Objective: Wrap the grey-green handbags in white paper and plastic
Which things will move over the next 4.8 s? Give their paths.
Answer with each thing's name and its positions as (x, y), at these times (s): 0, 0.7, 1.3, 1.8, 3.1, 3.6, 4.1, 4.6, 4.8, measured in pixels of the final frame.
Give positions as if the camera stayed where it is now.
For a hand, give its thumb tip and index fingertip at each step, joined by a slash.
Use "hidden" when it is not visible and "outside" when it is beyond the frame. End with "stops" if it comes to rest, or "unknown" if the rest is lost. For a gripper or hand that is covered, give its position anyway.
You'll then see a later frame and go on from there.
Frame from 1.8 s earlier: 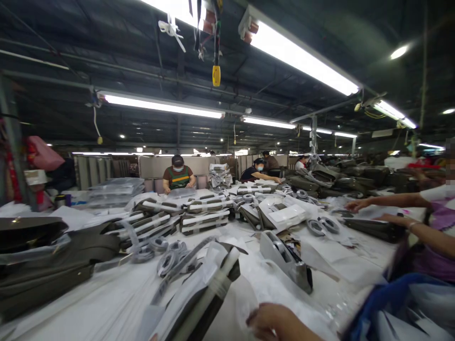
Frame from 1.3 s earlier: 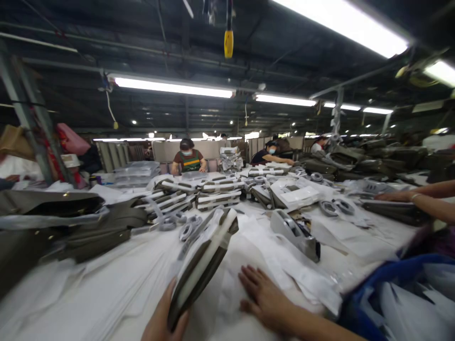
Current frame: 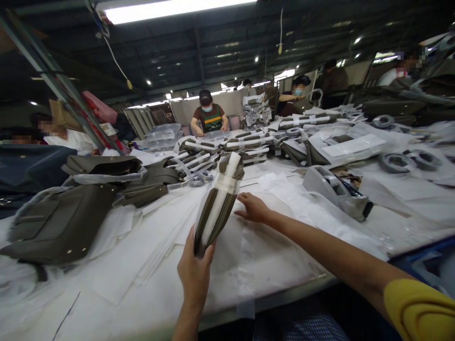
grey-green handbag wrapped in white paper: (218, 205) (219, 206) (236, 207) (270, 241) (263, 248) (270, 247) (267, 245) (269, 244) (270, 241)
left hand: (208, 241)/(193, 226) (208, 243)/(193, 227) (217, 243)/(208, 223) (249, 268)/(258, 253) (251, 277)/(259, 261) (254, 280)/(251, 260) (251, 280)/(258, 261) (251, 276)/(259, 258) (251, 275)/(259, 258)
right hand: (238, 209)/(236, 201) (253, 208)/(247, 199) (252, 261)/(240, 244) (272, 255)/(260, 251) (244, 238)/(240, 234) (263, 266)/(246, 265) (259, 234)/(253, 229) (245, 230)/(241, 232) (257, 251)/(248, 248)

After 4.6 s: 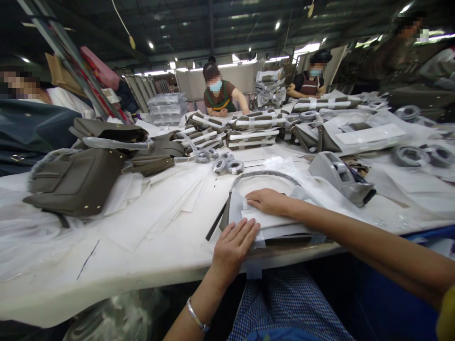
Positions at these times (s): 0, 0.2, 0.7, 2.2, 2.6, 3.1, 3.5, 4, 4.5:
clear plastic strip: (253, 267) (253, 267) (255, 266) (262, 277) (261, 281) (265, 284) (268, 290) (272, 277) (256, 222)
left hand: (251, 239)/(260, 225) (251, 238)/(260, 225) (253, 238)/(259, 222) (256, 240)/(259, 222) (254, 239)/(259, 221) (256, 241)/(260, 221) (253, 237)/(261, 226) (253, 238)/(262, 226) (253, 238)/(257, 233)
right hand: (248, 202)/(244, 204) (258, 219)/(250, 217) (269, 267)/(253, 262) unknown

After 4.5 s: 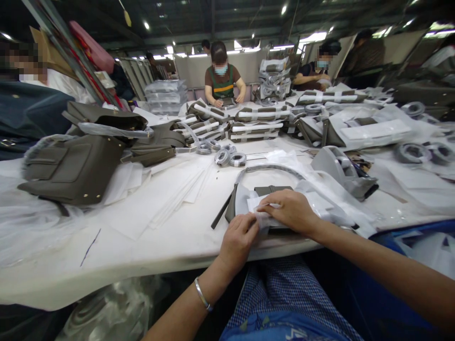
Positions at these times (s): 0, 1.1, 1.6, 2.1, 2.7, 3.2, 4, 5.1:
left hand: (257, 229)/(261, 225) (249, 226)/(259, 211) (249, 227)/(262, 211) (248, 227)/(262, 211) (248, 225)/(258, 210) (250, 227)/(259, 211) (258, 225)/(261, 219) (253, 228)/(262, 217)
right hand: (260, 206)/(260, 207) (311, 175)/(307, 174) (346, 158)/(345, 161) (390, 156)/(384, 166) (380, 199)/(378, 200) (303, 217)/(299, 219) (254, 204)/(255, 199) (251, 209)/(243, 184)

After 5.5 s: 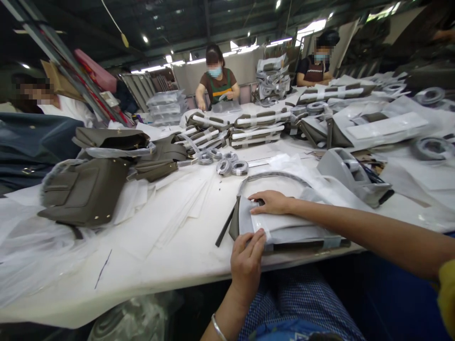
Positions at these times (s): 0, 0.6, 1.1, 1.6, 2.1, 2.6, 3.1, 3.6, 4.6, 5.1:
grey-green handbag wrapped in white paper: (286, 223) (289, 221) (283, 204) (278, 202) (280, 202) (293, 203) (298, 202) (275, 201) (264, 193) (266, 191)
coiled strap in plastic wrap: (224, 167) (224, 167) (224, 167) (224, 167) (243, 168) (246, 160) (253, 180) (228, 157) (223, 184) (229, 184)
left hand: (259, 245)/(268, 235) (240, 225)/(241, 216) (229, 197)/(219, 188) (237, 168)/(236, 172) (258, 157)/(254, 158) (278, 135)/(266, 159) (299, 136)/(291, 158) (276, 122)/(254, 118) (255, 156)/(237, 154) (265, 152)/(244, 153)
right hand: (251, 214)/(249, 200) (317, 198)/(315, 185) (330, 183)/(328, 168) (331, 188)/(335, 171) (328, 216)/(318, 207) (322, 125)/(294, 144) (319, 118)/(302, 147) (343, 173)/(314, 175) (360, 155)/(368, 158) (352, 154)/(362, 156)

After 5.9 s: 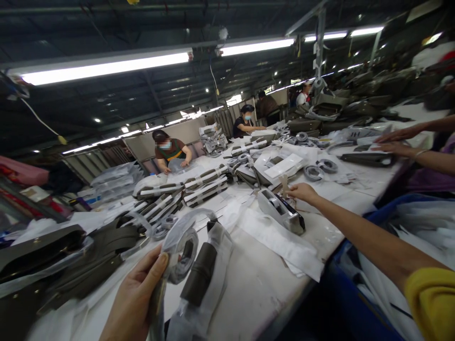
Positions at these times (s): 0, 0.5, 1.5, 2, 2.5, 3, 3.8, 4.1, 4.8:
grey-green handbag wrapped in white paper: (200, 277) (193, 295) (187, 325) (188, 328) (188, 321) (185, 322) (183, 334) (189, 332) (201, 294)
coiled strap in plastic wrap: (183, 255) (175, 259) (187, 275) (174, 281) (184, 278) (178, 287) (178, 289) (178, 290) (179, 285)
small white paper strip: (284, 186) (283, 183) (188, 275) (171, 273) (163, 267) (179, 271) (193, 285) (184, 284) (181, 277)
left hand: (173, 255)/(167, 240) (167, 257)/(166, 240) (183, 268)/(184, 247) (175, 268)/(179, 252) (171, 275)/(145, 245) (176, 275)/(174, 262) (169, 280)/(169, 270) (178, 283)/(177, 271) (176, 296)/(179, 268)
right hand: (286, 192)/(289, 196) (288, 184)/(288, 188) (187, 277)/(176, 272) (177, 279)/(167, 274) (181, 277)/(173, 287) (179, 281)/(171, 269) (200, 290)/(183, 272) (183, 290)/(179, 277) (181, 279)/(189, 280)

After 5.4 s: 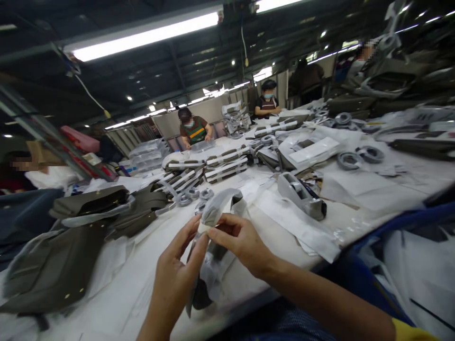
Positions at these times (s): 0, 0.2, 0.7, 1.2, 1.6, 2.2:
grey-green handbag wrapped in white paper: (213, 260) (218, 259) (217, 244) (215, 243) stops
coiled strap in plastic wrap: (206, 230) (210, 225) (203, 221) (201, 219) (202, 218) (207, 220)
small white paper strip: (205, 229) (207, 228) (200, 225) (198, 224) (199, 223) (213, 226)
left hand: (207, 238)/(201, 220) (211, 231)/(205, 217) (203, 225)/(197, 216) (200, 223)/(196, 217) (200, 222)/(197, 216) (213, 232)/(209, 220)
right hand: (210, 230)/(204, 225) (212, 230)/(206, 222) (308, 193)/(310, 198) unknown

